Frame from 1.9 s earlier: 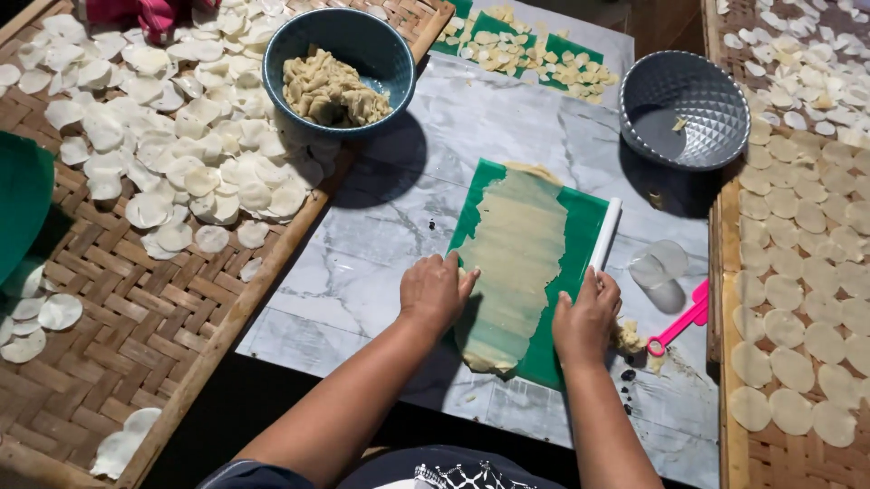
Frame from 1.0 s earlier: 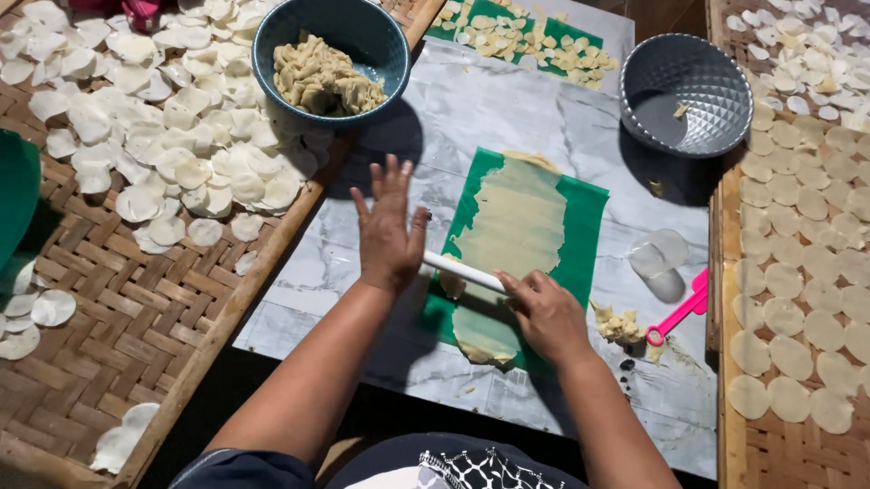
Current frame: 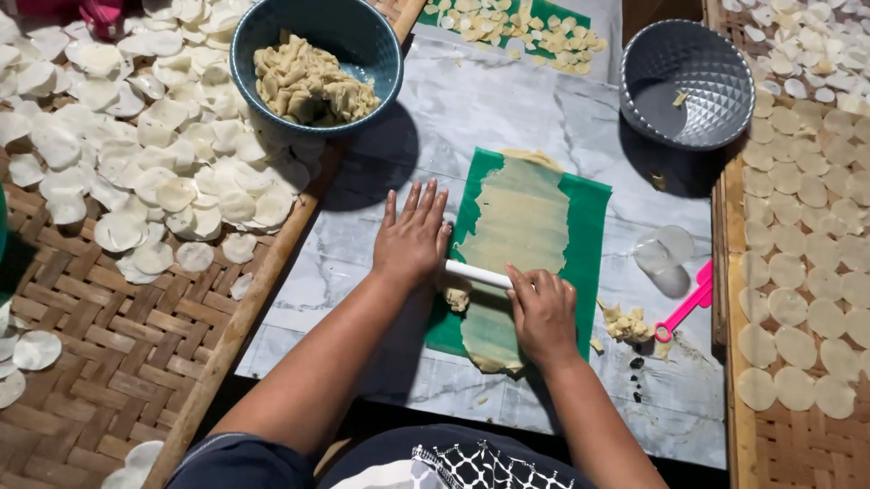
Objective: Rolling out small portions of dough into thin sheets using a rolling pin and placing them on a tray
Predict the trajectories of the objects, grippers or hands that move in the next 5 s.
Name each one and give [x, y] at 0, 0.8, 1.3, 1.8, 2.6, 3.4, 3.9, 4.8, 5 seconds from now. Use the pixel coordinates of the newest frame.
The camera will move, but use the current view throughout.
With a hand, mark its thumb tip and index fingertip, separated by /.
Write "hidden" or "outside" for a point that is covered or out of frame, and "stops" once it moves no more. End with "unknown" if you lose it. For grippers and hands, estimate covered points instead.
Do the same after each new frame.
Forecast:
white rolling pin: [473, 274] [470, 269] [467, 263] [462, 273] [461, 274] [465, 290] [459, 286] [459, 274] [458, 281]
left hand: [449, 228]/[443, 192] [441, 226]/[435, 191] [444, 221]/[434, 184] [432, 231]/[424, 195] [434, 234]/[427, 200] [430, 253]/[426, 217] [435, 245]/[427, 206] [440, 236]/[437, 198] [438, 256]/[440, 219]
right hand: [505, 293]/[504, 267] [496, 292]/[508, 257] [506, 287]/[505, 255] [491, 286]/[507, 251] [492, 281]/[519, 248] [479, 310]/[496, 271] [489, 305]/[486, 281] [480, 278]/[512, 246] [486, 304]/[497, 271]

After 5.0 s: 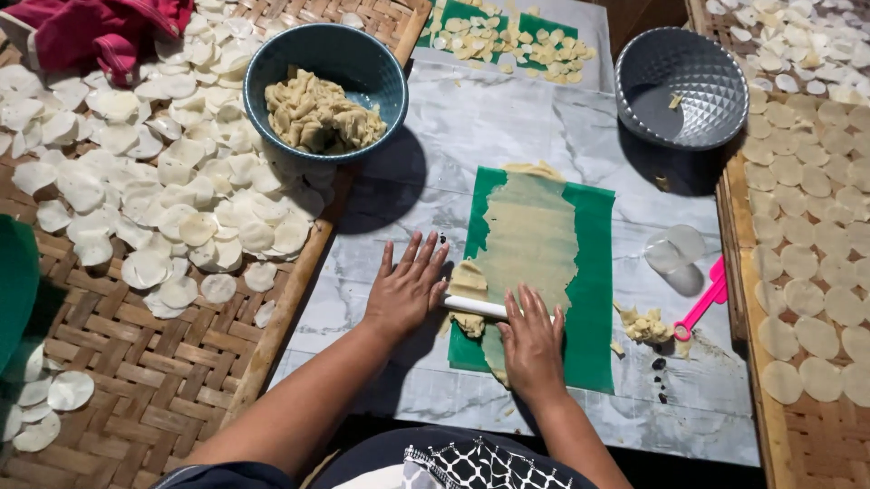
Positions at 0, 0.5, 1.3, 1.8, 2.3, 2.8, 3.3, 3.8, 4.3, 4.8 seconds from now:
white rolling pin: [468, 306] [474, 286] [476, 284] [477, 292] [479, 319] [480, 312] [474, 342] [472, 342] [476, 328] [473, 323]
left hand: [446, 282]/[444, 245] [449, 257]/[447, 220] [455, 251]/[449, 217] [454, 267]/[446, 236] [448, 314]/[457, 297] [466, 291]/[453, 256] [443, 339]/[454, 318] [454, 321]/[446, 282] [455, 303]/[449, 272] [450, 305]/[447, 268]
right hand: [498, 326]/[505, 292] [506, 310]/[502, 280] [502, 287]/[536, 258] [500, 300]/[531, 267] [523, 347]/[517, 316] [505, 312]/[530, 278] [508, 362]/[507, 333] [496, 337]/[523, 301] [500, 346]/[513, 329] [492, 347]/[520, 306]

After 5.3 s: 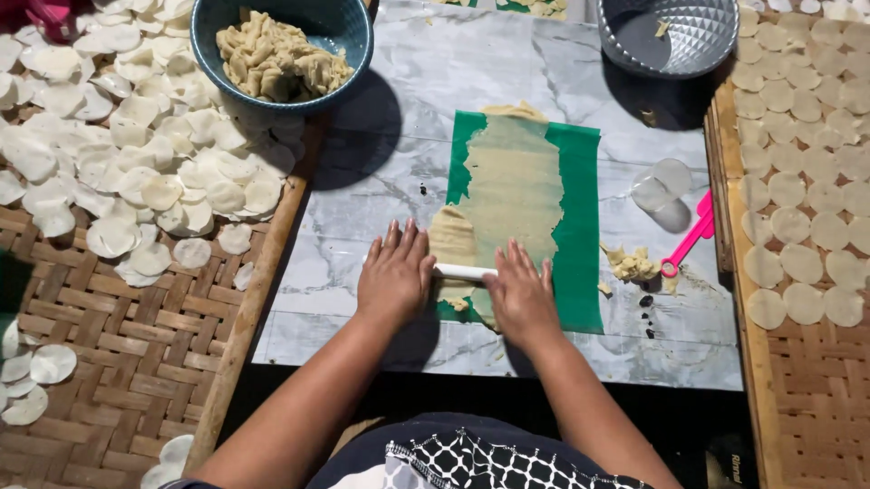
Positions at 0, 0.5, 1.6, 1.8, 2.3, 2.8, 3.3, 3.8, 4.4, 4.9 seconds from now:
white rolling pin: [458, 272] [459, 274] [456, 287] [455, 281] [456, 275] [457, 301] [456, 294] [449, 281] [454, 267] [444, 239]
left hand: [435, 260]/[423, 231] [430, 241]/[422, 205] [431, 262]/[417, 227] [428, 248]/[413, 213] [434, 246]/[415, 215] [430, 273]/[420, 238] [424, 259]/[413, 226] [417, 255]/[400, 224] [423, 257]/[418, 216] [422, 208]/[417, 164]
right hand: [482, 277]/[497, 250] [491, 267]/[513, 235] [490, 303]/[500, 290] [496, 281]/[509, 261] [488, 269]/[513, 237] [499, 321]/[496, 293] [482, 299]/[500, 261] [483, 277]/[505, 241] [476, 276]/[501, 240] [477, 227]/[500, 192]

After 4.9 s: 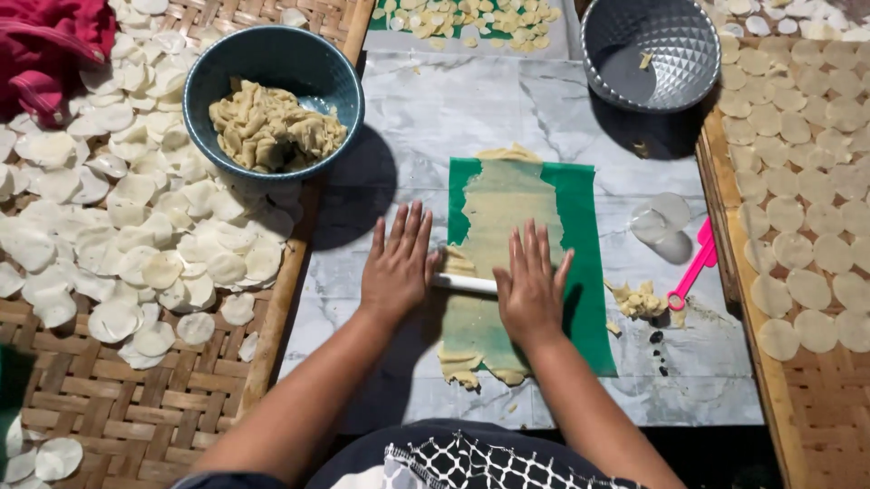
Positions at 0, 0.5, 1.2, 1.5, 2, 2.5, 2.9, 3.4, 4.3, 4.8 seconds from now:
white rolling pin: [462, 283] [463, 254] [460, 245] [462, 248] [461, 231] [465, 251] [458, 224] [460, 242] [467, 304] [466, 340]
left hand: [439, 254]/[430, 212] [432, 212]/[418, 180] [432, 205]/[422, 173] [442, 211]/[427, 174] [432, 200]/[425, 170] [435, 244]/[424, 204] [434, 191]/[425, 165] [442, 227]/[420, 191] [439, 295]/[418, 260] [447, 319]/[432, 281]
right hand: [494, 267]/[512, 230] [487, 222]/[508, 191] [474, 206]/[501, 175] [482, 226]/[505, 189] [485, 209]/[498, 179] [487, 260]/[511, 222] [475, 205]/[497, 173] [480, 237]/[508, 202] [518, 295]/[526, 268] [512, 324]/[518, 285]

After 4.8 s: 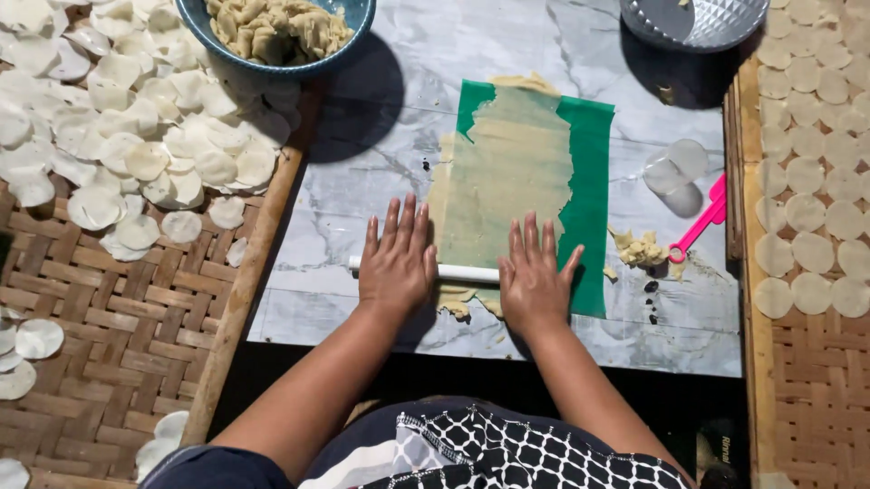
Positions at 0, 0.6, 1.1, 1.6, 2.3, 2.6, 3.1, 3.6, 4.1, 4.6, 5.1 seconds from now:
white rolling pin: [451, 272] [456, 275] [455, 264] [454, 264] [453, 261] [444, 262] [462, 137] [461, 133] [466, 126] [463, 118] [464, 116]
small scrap of dough: [454, 306] [454, 306] [449, 307] [453, 310] [487, 134] [482, 146] [467, 140] stops
left hand: [435, 247]/[424, 206] [442, 259]/[434, 220] [445, 227]/[432, 185] [455, 246]/[439, 192] [444, 271]/[447, 238] [424, 260]/[433, 248] [451, 145]/[453, 124] [447, 129]/[443, 89] [453, 99]/[447, 65] [443, 82]/[429, 51] [444, 82]/[429, 48]
right hand: [500, 261]/[513, 223] [504, 269]/[514, 234] [452, 320]/[445, 305] [450, 323]/[448, 312] [481, 137]/[484, 127] [486, 135]/[483, 130] [491, 137]/[513, 142] [494, 136]/[509, 103] [494, 113]/[516, 85] [493, 111]/[516, 79] [484, 112]/[517, 75]

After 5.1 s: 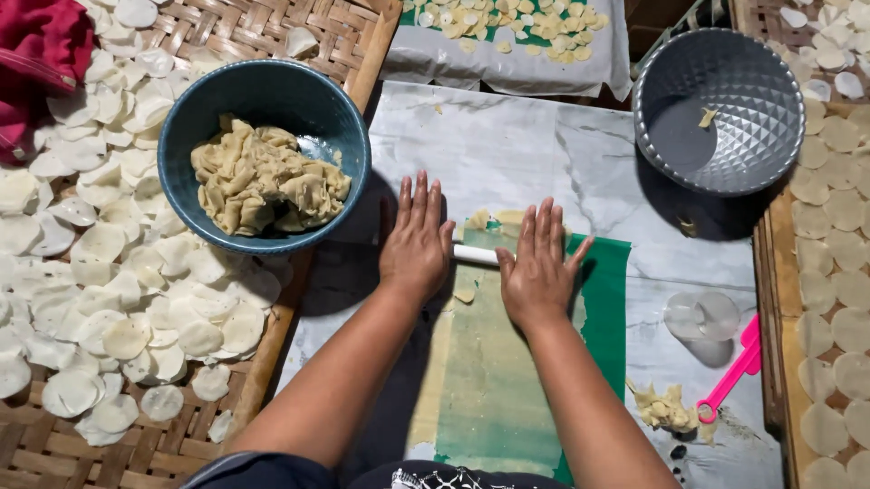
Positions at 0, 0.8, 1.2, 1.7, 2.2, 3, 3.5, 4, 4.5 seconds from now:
white rolling pin: [474, 254] [482, 228] [478, 248] [479, 250] [481, 241] [479, 215] [478, 254] [476, 289] [474, 302]
left hand: [452, 223]/[436, 184] [462, 174]/[443, 139] [460, 216]/[446, 176] [460, 221]/[445, 182] [463, 206]/[447, 163] [463, 174]/[443, 145] [446, 251]/[445, 237] [454, 263]/[445, 222] [449, 283]/[440, 240]
right hand: [496, 249]/[531, 209] [494, 205]/[494, 180] [486, 212]/[492, 206] [509, 235]/[506, 229] [518, 258]/[521, 238] [497, 210]/[523, 175] [524, 271]/[517, 254] [511, 289]/[533, 254] [502, 313]/[532, 275]

